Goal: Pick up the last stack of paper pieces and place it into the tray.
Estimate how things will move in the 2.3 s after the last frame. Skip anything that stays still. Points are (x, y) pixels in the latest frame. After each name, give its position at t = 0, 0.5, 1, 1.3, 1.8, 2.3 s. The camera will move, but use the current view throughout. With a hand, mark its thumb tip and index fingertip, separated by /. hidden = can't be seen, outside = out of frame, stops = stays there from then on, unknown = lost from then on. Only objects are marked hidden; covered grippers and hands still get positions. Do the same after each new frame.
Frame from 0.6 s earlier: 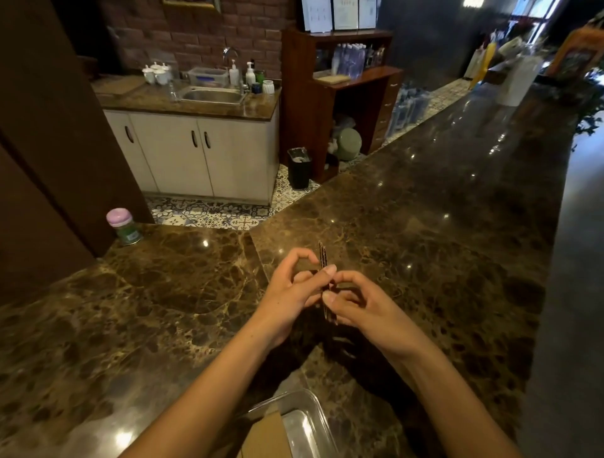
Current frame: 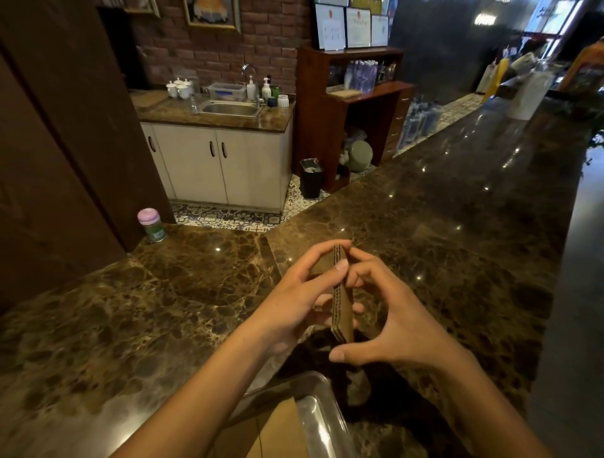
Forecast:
stack of brown cardboard pieces: (342, 295) (281, 336) outside outside outside outside
left hand: (348, 265)/(351, 242) (277, 294)/(294, 262) outside/(146, 431) outside/(152, 434) outside/(176, 450) outside
right hand: (331, 353)/(340, 282) (280, 392)/(285, 306) outside outside outside outside

